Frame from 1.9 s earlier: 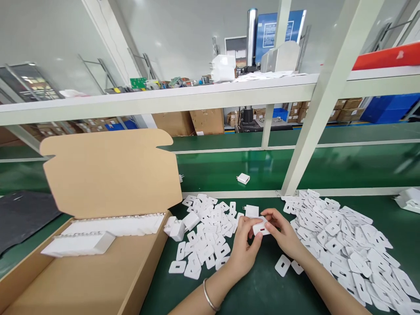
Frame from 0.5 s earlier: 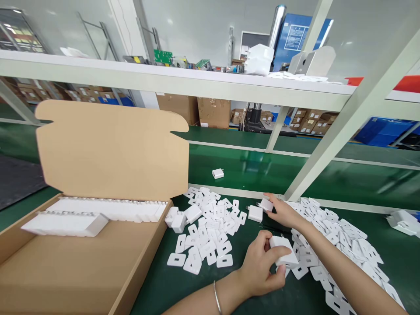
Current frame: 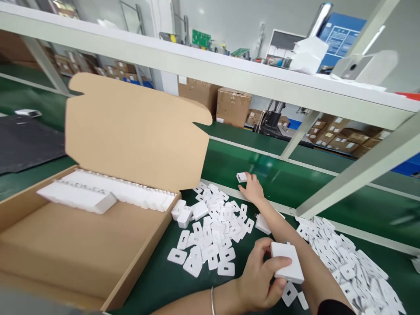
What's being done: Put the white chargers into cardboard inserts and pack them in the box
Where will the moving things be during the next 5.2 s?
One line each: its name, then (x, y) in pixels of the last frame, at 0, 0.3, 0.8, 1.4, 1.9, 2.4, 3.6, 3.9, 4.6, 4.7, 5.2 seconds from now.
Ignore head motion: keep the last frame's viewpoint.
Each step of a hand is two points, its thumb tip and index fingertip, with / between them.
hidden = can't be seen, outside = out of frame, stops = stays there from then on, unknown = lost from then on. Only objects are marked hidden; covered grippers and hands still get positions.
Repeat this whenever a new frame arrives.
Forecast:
white charger with faceplate: (287, 262) (285, 257) (289, 262) (277, 248) (289, 248) (290, 249) (297, 259) (298, 262) (293, 256) stops
white charger: (241, 178) (246, 180) (272, 207) (281, 217) stops
left hand: (284, 284)/(289, 260) (286, 280)/(288, 253) (289, 280)/(294, 260) (271, 250)/(273, 238) (272, 247)/(266, 228) (269, 244)/(266, 238) (276, 264)/(285, 251) (278, 269)/(290, 255) (276, 257)/(282, 244) (274, 255)/(280, 243) (275, 258)/(280, 249)
right hand: (240, 185)/(243, 174) (244, 182)/(245, 180) (271, 213)/(264, 198) (296, 221)/(280, 216) (282, 251)/(274, 231) (284, 247)/(271, 235) (284, 265)/(275, 242) (290, 264)/(276, 242) (288, 249)/(273, 241) (282, 252)/(272, 240) (278, 257)/(272, 239)

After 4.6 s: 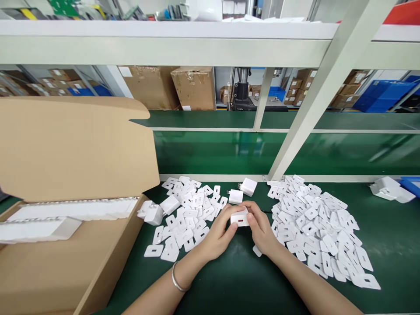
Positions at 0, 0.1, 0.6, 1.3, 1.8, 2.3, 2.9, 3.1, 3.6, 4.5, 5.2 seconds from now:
white charger with faceplate: (240, 217) (239, 215) (238, 216) (235, 216) (234, 205) (89, 221) (63, 223) (64, 225) (69, 229) stops
white charger: hidden hidden hidden hidden hidden (186, 162) (186, 162) (186, 162) (210, 161) (225, 218) (226, 226)
white slotted insert: (257, 250) (257, 250) (257, 250) (257, 250) (257, 250) (257, 250) (245, 239) (243, 238) (239, 230) (243, 218) (225, 227)
left hand: (237, 221)/(245, 209) (236, 220)/(243, 208) (235, 222)/(243, 213) (233, 220)/(244, 213) (239, 208)/(233, 191) (108, 219)/(90, 214) (82, 217)/(37, 218) (107, 203)/(94, 198) (215, 164)/(209, 155) (216, 208)/(236, 209) (230, 220)/(237, 221)
right hand: (246, 211)/(238, 208) (241, 216)/(237, 207) (237, 221)/(236, 207) (239, 219)/(235, 207) (240, 211)/(248, 187) (257, 224)/(261, 227) (247, 236)/(244, 231) (250, 235)/(235, 224) (244, 229)/(239, 227) (240, 216)/(238, 211) (233, 225)/(225, 215)

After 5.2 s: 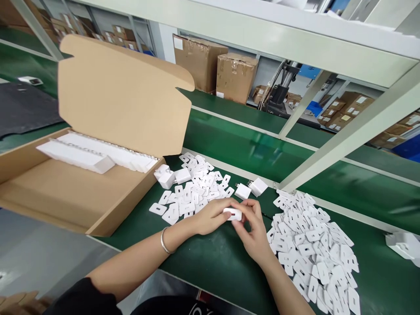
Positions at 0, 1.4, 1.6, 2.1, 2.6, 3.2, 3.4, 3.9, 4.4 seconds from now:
white charger: (231, 214) (240, 211) stops
white slotted insert: (233, 214) (240, 212) (240, 213) (238, 211) (239, 210) (238, 214) (237, 216) (242, 213) (239, 216)
left hand: (236, 210)/(241, 214) (237, 206)/(249, 206) (238, 205)/(249, 208) (237, 203)/(246, 206) (239, 211)/(247, 206) (237, 209)/(248, 208) (239, 208)/(245, 207) (241, 214)/(246, 206) (237, 215)/(242, 206)
right hand: (237, 216)/(232, 205) (243, 207)/(240, 203) (241, 208)/(240, 205) (238, 209)/(237, 204) (240, 210)/(237, 203) (245, 207)/(239, 203) (241, 209)/(238, 205) (249, 205)/(240, 207) (240, 213)/(239, 203)

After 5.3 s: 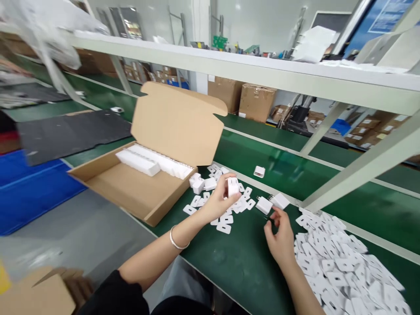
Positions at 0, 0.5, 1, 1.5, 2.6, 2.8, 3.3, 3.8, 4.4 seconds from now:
white charger: (264, 206) (264, 206) (264, 206) (264, 206) (261, 213) (258, 214) (261, 218) (261, 220) (264, 222)
white charger: (232, 186) (156, 173) (162, 174) (170, 176) stops
white slotted insert: hidden hidden hidden hidden (292, 222) (294, 219) (264, 219) (260, 223) (263, 223)
left hand: (237, 193)/(234, 178) (163, 176)/(154, 168) unknown
right hand: (269, 220)/(271, 208) (274, 229)/(271, 222) (300, 228)/(301, 221) (295, 227)/(294, 222) (295, 224)/(296, 226) (302, 221)/(296, 223) (272, 219)/(263, 214) (266, 219)/(265, 211) (270, 218)/(266, 212)

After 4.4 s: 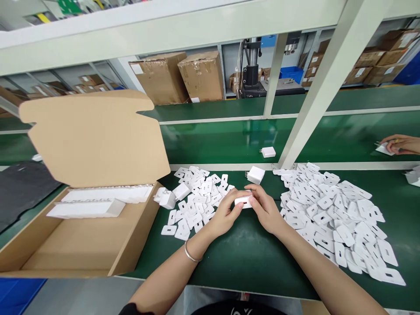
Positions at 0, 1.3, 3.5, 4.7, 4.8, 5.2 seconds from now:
white charger: (243, 202) (243, 202) (117, 205) hidden hidden (122, 211)
white slotted insert: hidden hidden hidden (314, 265) (309, 264) (275, 265)
left hand: (243, 202)/(251, 194) (237, 197)/(249, 196) (130, 206)/(114, 203) unknown
right hand: (248, 195)/(244, 191) (246, 196)/(242, 195) (248, 194)/(245, 183) (319, 270)/(313, 260) (312, 269)/(306, 261) (280, 272)/(273, 264)

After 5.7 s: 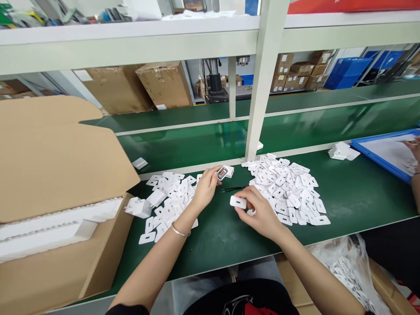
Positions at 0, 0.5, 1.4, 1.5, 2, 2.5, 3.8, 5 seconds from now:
white charger: (222, 173) (211, 194) (213, 196) (213, 196) (215, 189) (215, 188) (219, 191) (215, 194)
white slotted insert: (238, 202) (214, 192) (215, 197) (214, 197) (215, 198) (216, 198) (219, 196) hidden
left hand: (217, 171)/(223, 167) (204, 187)/(217, 190) (209, 193)/(215, 191) (209, 193)/(216, 191) (211, 195)/(208, 185) (209, 195)/(210, 186) (215, 195)/(218, 188) (224, 201)/(214, 184)
right hand: (239, 206)/(234, 199) (216, 196)/(205, 190) (215, 200)/(207, 192) (215, 200)/(208, 190) (216, 195)/(215, 185) (217, 195)/(215, 182) (214, 195)/(218, 192) (216, 200)/(213, 189)

